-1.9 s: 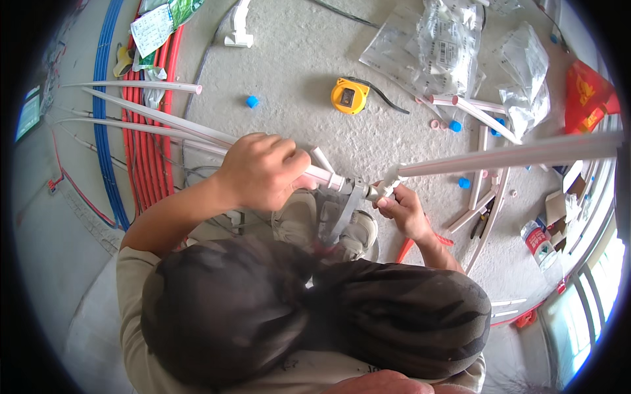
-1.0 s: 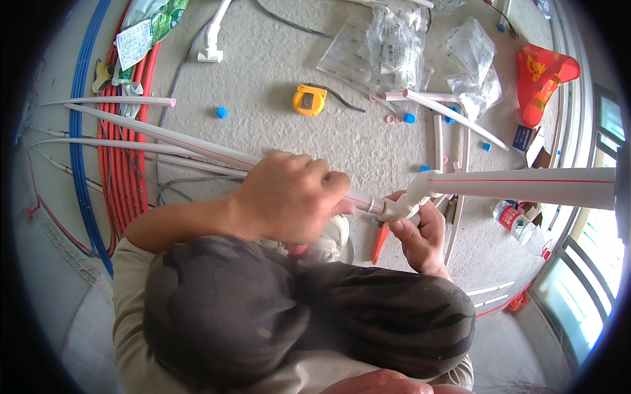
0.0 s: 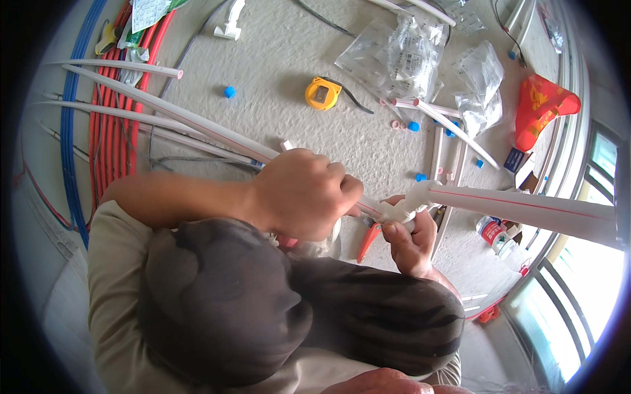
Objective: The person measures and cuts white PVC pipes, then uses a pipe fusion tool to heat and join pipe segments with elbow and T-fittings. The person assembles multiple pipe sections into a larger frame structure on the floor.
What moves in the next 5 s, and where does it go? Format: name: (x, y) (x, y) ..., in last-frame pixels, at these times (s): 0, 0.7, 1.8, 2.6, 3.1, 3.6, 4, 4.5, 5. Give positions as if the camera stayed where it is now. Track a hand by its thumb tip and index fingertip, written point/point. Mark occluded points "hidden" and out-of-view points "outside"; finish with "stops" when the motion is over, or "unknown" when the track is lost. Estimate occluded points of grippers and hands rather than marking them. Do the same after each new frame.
long white pipe with red stripe: (207, 127) (212, 131) (245, 110) (230, 143) (226, 118) (222, 107) (217, 108) (217, 134) (214, 133)
white pipe with tee fitting: (513, 207) (511, 203) (522, 240) (535, 235) (541, 219) (547, 204) (549, 218) (529, 287) (520, 294)
left hand: (344, 206)/(333, 194) (339, 211)/(333, 195) (245, 127)/(232, 116) (218, 147)/(185, 139) (221, 127)/(184, 116) (219, 117)/(180, 106) (216, 119)/(180, 107) (217, 152)/(164, 124) (201, 144)/(144, 121)
right hand: (387, 224)/(385, 207) (383, 223)/(380, 208) (417, 202)/(411, 185) (433, 231)/(433, 211) (435, 226)/(431, 205) (455, 231)/(444, 203) (453, 232)/(442, 205) (451, 253)/(448, 225) (449, 250)/(447, 217)

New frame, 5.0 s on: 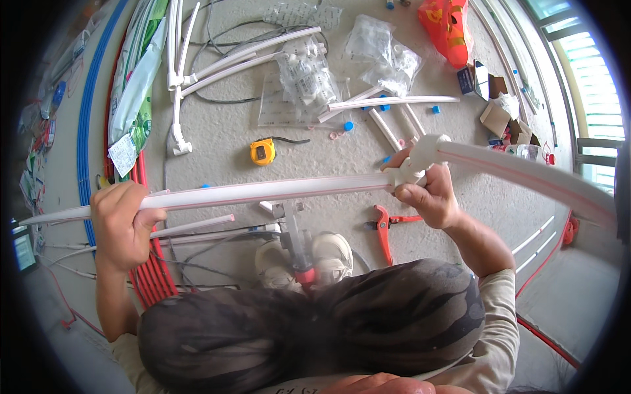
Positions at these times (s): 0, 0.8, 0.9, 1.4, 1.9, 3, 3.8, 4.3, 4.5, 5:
long white pipe with red stripe: (173, 200) (160, 147) (156, 151) (154, 162) (146, 174) (143, 183) (151, 190) (157, 190) (158, 185) (158, 181)
white pipe with tee fitting: (523, 172) (405, 74) (405, 75) (517, 92) (529, 185) outside outside (364, 6) (361, 6) (379, 17)
left hand: (165, 205)/(139, 207) (145, 155)/(130, 165) (146, 158)/(131, 167) (153, 168)/(131, 174) (146, 182)/(116, 186) (200, 179)/(165, 183) (207, 185)/(172, 190) (212, 184)/(179, 189) (212, 178)/(178, 184) (216, 173)/(184, 180)
right hand: (399, 191)/(386, 169) (378, 116)/(369, 111) (379, 121)/(367, 110) (395, 147)/(384, 127) (386, 170)/(380, 142) (358, 157)/(414, 69) (359, 200)/(428, 65) (356, 192)/(409, 61) (357, 187)/(401, 59) (344, 139)/(336, 124)

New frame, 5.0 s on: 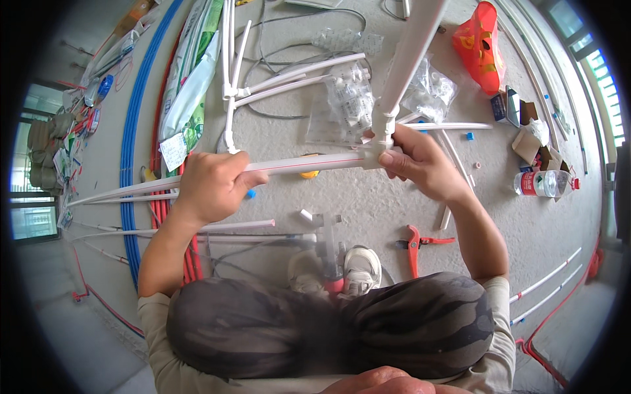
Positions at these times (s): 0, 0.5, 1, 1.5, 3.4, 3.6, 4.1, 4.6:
long white pipe with red stripe: (212, 175) (196, 174) (182, 107) (210, 74) (183, 144) (193, 138) (176, 63) (224, 79)
white pipe with tee fitting: (411, 49) (449, 67) (407, 46) (435, 110) (485, 211) (490, 207) (327, 53) (364, 98)
left hand: (266, 176)/(236, 178) (269, 180)/(241, 175) (213, 106)/(207, 113) (203, 94)/(200, 69) (245, 163)/(251, 168) (254, 153)/(258, 161) (194, 70)/(191, 80) (229, 93)/(224, 103)
right hand: (380, 156)/(374, 143) (371, 159)/(360, 153) (349, 148)/(332, 141) (337, 157)/(339, 148) (330, 229)/(324, 221) (317, 217)/(312, 215) (359, 178)/(355, 172) (450, 181)/(450, 182)

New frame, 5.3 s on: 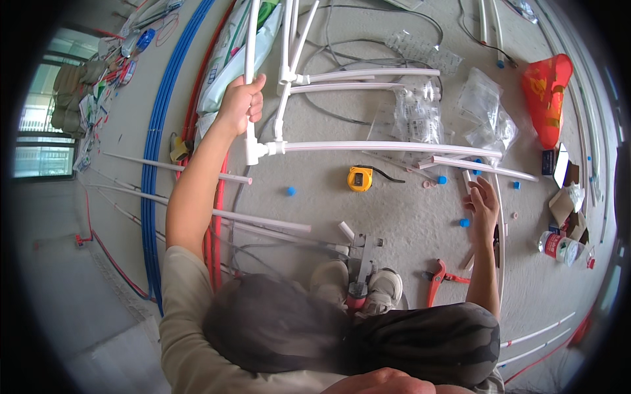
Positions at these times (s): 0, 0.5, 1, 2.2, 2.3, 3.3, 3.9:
long white pipe with red stripe: (248, 69) (268, 48) (268, 69) stops
white pipe with tee fitting: (385, 147) (393, 105) stops
white pipe with tee fitting: (294, 64) (294, 64) (294, 64) (366, 125) (395, 128) (386, 119) (387, 119)
left hand: (266, 75)/(257, 84) (280, 53)/(270, 61) (267, 125)/(265, 110) (262, 169)/(270, 169) (280, 151)/(292, 147) (282, 141)/(288, 136) (283, 141)/(288, 135)
right hand: (474, 190)/(475, 179) (465, 217)/(464, 211) (448, 205)/(445, 199) (428, 127)/(424, 97) (447, 120)/(445, 110) (439, 110)/(438, 117) (441, 112)/(439, 117)

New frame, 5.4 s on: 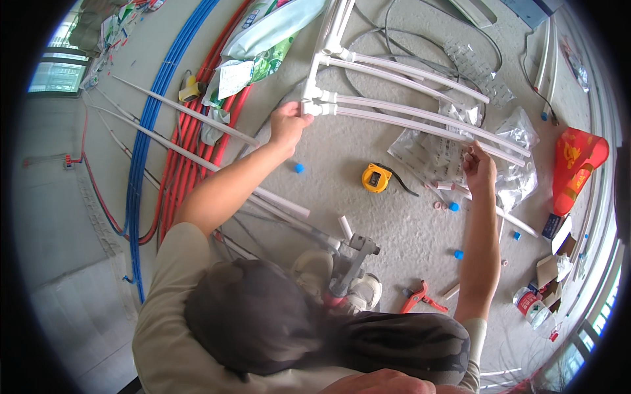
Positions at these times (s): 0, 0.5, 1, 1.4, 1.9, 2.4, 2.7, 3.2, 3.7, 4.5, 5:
white pipe with tee fitting: (424, 127) (423, 126) (423, 128) (489, 180) (514, 275) (512, 266) (519, 100) (462, 125) stops
long white pipe with red stripe: (181, 107) (181, 107) (181, 107) (181, 107) (181, 107) (181, 107) (183, 107) (220, 133) outside (261, 61) (255, 138)
left hand: (309, 116)/(307, 105) (302, 116)/(300, 104) (309, 119)/(309, 110) (371, 205)/(372, 172) (395, 250)/(391, 232) (242, 146)/(242, 128) (262, 136)/(259, 129) (378, 190)/(378, 185) (119, 48)/(107, 60) (60, 76)/(64, 84) (185, 90)/(189, 100)
right hand: (474, 141)/(471, 145) (469, 140)/(467, 145) (479, 142)/(477, 146) (412, 199)/(413, 157) (411, 245)/(407, 213) (454, 232)/(450, 227) (449, 187)/(445, 195) (408, 215)/(404, 180) (600, 235)/(614, 246) (494, 178)/(511, 166) (409, 226)/(417, 224)

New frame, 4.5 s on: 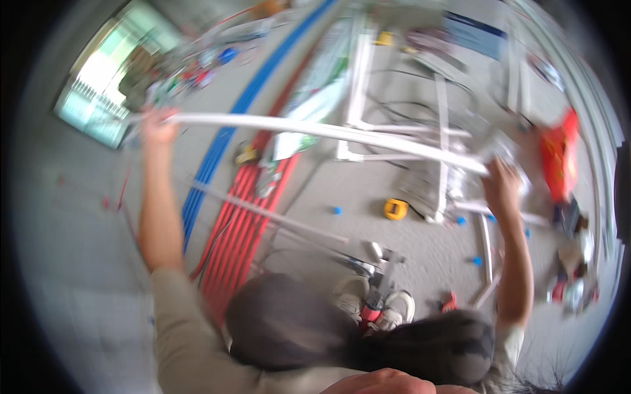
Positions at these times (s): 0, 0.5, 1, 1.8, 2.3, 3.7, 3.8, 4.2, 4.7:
white pipe with tee fitting: (444, 143) (444, 143) (444, 143) (478, 139) (510, 214) (494, 228) (491, 229) (485, 231) (484, 225)
long white pipe with red stripe: (315, 129) (309, 188) (272, 208) (279, 183) (287, 196) (293, 199) (290, 201) (288, 207) (290, 206)
left hand: (158, 103)/(161, 111) (255, 149)/(258, 157) (254, 175)/(256, 177) (368, 233)/(368, 226) (354, 235)/(346, 228) (346, 228)/(349, 215) (352, 239)/(351, 225) (351, 251)/(352, 242) (356, 251)/(355, 242)
right hand: (481, 179)/(487, 163) (428, 233)/(433, 230) (448, 252)/(454, 246) (457, 232)/(451, 226) (437, 265)/(437, 262) (426, 273)/(425, 270) (424, 276)/(423, 272) (417, 280)/(417, 276) (415, 277)/(416, 272)

